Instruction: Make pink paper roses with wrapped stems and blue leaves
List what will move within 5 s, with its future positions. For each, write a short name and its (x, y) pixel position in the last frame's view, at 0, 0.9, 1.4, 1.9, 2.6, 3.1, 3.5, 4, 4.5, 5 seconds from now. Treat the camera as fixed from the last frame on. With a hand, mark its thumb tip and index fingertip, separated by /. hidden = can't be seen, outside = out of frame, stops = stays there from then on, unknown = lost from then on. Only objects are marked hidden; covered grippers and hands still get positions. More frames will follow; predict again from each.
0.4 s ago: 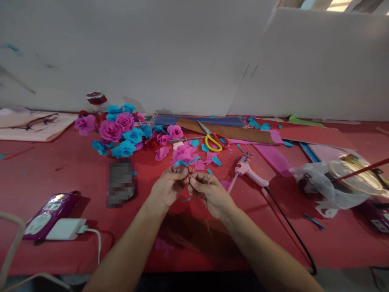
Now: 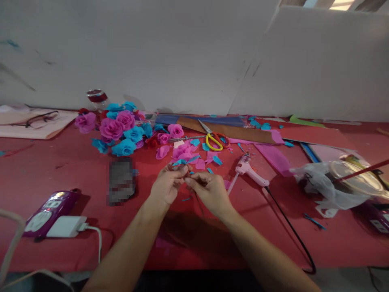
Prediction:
pink paper rose with wrapped stem: (184, 152) (212, 141) (203, 136) (204, 131) (208, 129) (209, 129) (206, 129) (180, 118) (181, 115) (187, 126)
pink hot glue gun: (248, 170) (248, 170) (246, 168) (256, 166) (239, 171) (240, 170) (248, 167) (250, 172) (255, 174) (255, 174)
narrow blue paper leaf: (210, 171) (210, 171) (210, 171) (210, 171) (210, 171) (210, 171) (210, 171) (210, 171) (211, 171) (203, 148)
left hand: (189, 167)/(186, 167) (207, 183)/(204, 177) (200, 177)/(200, 172) (195, 171)/(195, 170) (200, 174)/(197, 172) (201, 174)/(198, 173) (199, 173)/(197, 172) (184, 162)/(183, 160) stops
right hand: (186, 180)/(187, 185) (209, 160)/(202, 163) (255, 180)/(251, 170) (249, 172)/(248, 171) (240, 179)/(226, 183) (238, 177)/(227, 184) (242, 174)/(239, 174) (261, 178)/(252, 166) (217, 176)/(216, 173) (206, 156)/(206, 150)

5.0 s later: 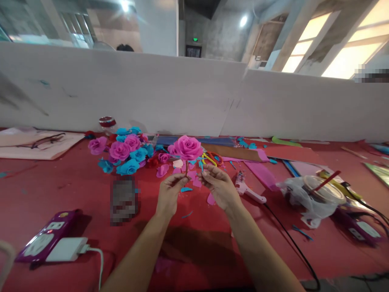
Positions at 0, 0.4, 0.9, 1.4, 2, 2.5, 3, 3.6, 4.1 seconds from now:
pink paper rose with wrapped stem: (188, 148) (180, 148) (180, 147) (190, 144) (189, 146) (186, 147) (186, 146) (191, 145) (199, 146)
narrow blue paper leaf: (201, 166) (198, 173) (208, 169) (197, 178) (205, 170) (205, 170) (204, 170) (211, 174) (206, 173)
left hand: (188, 179)/(186, 176) (190, 178)/(187, 177) (192, 180)/(189, 179) (191, 180)/(188, 179) (195, 182)/(191, 179) (194, 181)/(192, 179) (196, 181)/(192, 179) (198, 183)/(196, 181) (201, 184)/(197, 182)
right hand: (203, 173)/(203, 168) (199, 174)/(199, 170) (206, 176)/(207, 174) (199, 181)/(199, 182) (206, 175)/(206, 172) (208, 175)/(208, 173) (206, 175)/(206, 170) (207, 178)/(209, 175) (205, 177)/(205, 177)

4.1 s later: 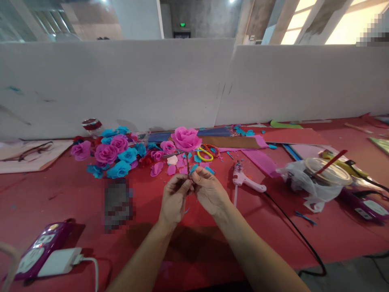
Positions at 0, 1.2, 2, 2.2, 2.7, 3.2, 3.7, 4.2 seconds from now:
pink paper rose with wrapped stem: (186, 140) (190, 141) (183, 137) (184, 138) (190, 140) (188, 142) (178, 140) (188, 141)
narrow blue paper leaf: (193, 170) (196, 164) (207, 159) (199, 165) (192, 168) (191, 165) (185, 165) (191, 163)
right hand: (193, 174)/(195, 174) (191, 172)/(199, 169) (207, 164)/(208, 159) (201, 169)/(203, 165) (193, 173)/(197, 174) (192, 172)/(196, 175) (195, 168)/(194, 170) (192, 172)/(191, 169)

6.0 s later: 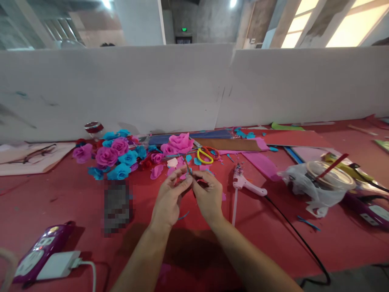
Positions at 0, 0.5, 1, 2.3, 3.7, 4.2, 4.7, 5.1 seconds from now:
pink paper rose with wrapped stem: (181, 144) (185, 141) (185, 141) (184, 141) (158, 141) (163, 135) (132, 144) (124, 147)
narrow blue paper leaf: (190, 171) (193, 167) (193, 166) (189, 168) hidden (167, 163) (149, 166) (144, 167)
blue paper leaf: (182, 189) (182, 189) (182, 189) (182, 189) (182, 177) (175, 172) (167, 169) (168, 166)
left hand: (187, 176)/(185, 170) (142, 167)/(141, 174) (194, 184)/(195, 177) (187, 180)/(187, 175) (163, 171)/(160, 169) (172, 172)/(172, 167) (170, 173)/(168, 171) (169, 171)/(167, 172)
right hand: (190, 177)/(188, 174) (191, 175)/(191, 173) (192, 174)/(192, 171) (191, 174)/(189, 167) (191, 179)/(187, 177) (186, 169)/(177, 171) (177, 166)/(170, 165) (168, 168)/(170, 165)

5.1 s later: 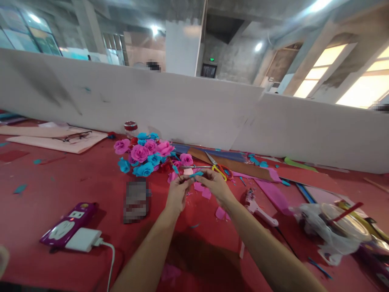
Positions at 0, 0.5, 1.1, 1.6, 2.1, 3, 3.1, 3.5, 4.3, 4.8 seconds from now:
pink paper rose with wrapped stem: (164, 149) (174, 147) (169, 148) (190, 150) (186, 151) (209, 169) (208, 169) (208, 169) (201, 153) (212, 157)
pink hot glue gun: (257, 208) (257, 208) (257, 208) (257, 208) (254, 205) (239, 229) (235, 225) (233, 226) (256, 215) (256, 215)
narrow blue paper leaf: (175, 170) (180, 170) (176, 169) (188, 173) (189, 173) (206, 185) (206, 186) (206, 185) (197, 174) (204, 177)
blue paper leaf: (197, 174) (200, 179) (196, 176) (200, 184) (202, 190) (210, 212) (209, 211) (209, 212) (206, 198) (209, 195)
left hand: (196, 179)/(192, 179) (198, 180)/(196, 177) (194, 181)/(191, 177) (202, 184)/(198, 182) (205, 187)/(200, 187) (212, 206)/(210, 207) (212, 206)/(210, 207) (211, 205)/(210, 206) (208, 193)/(204, 193) (211, 194)/(208, 192)
right hand: (197, 176)/(197, 173) (199, 185)/(198, 183) (200, 182)/(200, 182) (199, 189)/(202, 182) (257, 212)/(252, 202) (236, 238)/(228, 231) (232, 235)/(223, 228) (229, 235)/(221, 228) (227, 200)/(221, 194) (215, 190)/(211, 191)

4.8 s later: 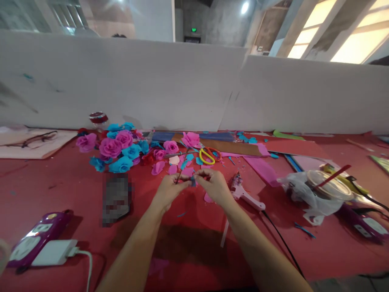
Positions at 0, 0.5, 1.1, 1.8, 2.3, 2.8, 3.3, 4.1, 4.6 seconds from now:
pink paper rose with wrapped stem: (191, 140) (202, 141) (202, 143) (198, 143) (197, 140) (194, 141) (195, 144) (191, 147) (190, 140)
narrow blue paper leaf: (184, 165) (198, 159) (202, 160) (197, 164) (193, 168) hidden hidden hidden hidden
blue paper leaf: (193, 182) (205, 169) (204, 168) (201, 169) (200, 168) (197, 167) (200, 171) stops
left hand: (193, 181)/(190, 180) (194, 173)/(189, 179) (200, 178)/(195, 182) (199, 178)/(194, 182) (196, 176)/(193, 179) (194, 176)/(191, 178) (194, 177)/(191, 179) (200, 180)/(197, 177) (197, 177)/(194, 174)
right hand: (197, 176)/(194, 177) (211, 163)/(209, 166) (211, 165)/(207, 166) (208, 168)/(207, 168) (207, 170)/(206, 169) (202, 174)/(206, 166) (196, 176)/(194, 176) (199, 177)/(194, 176) (199, 175)/(195, 174)

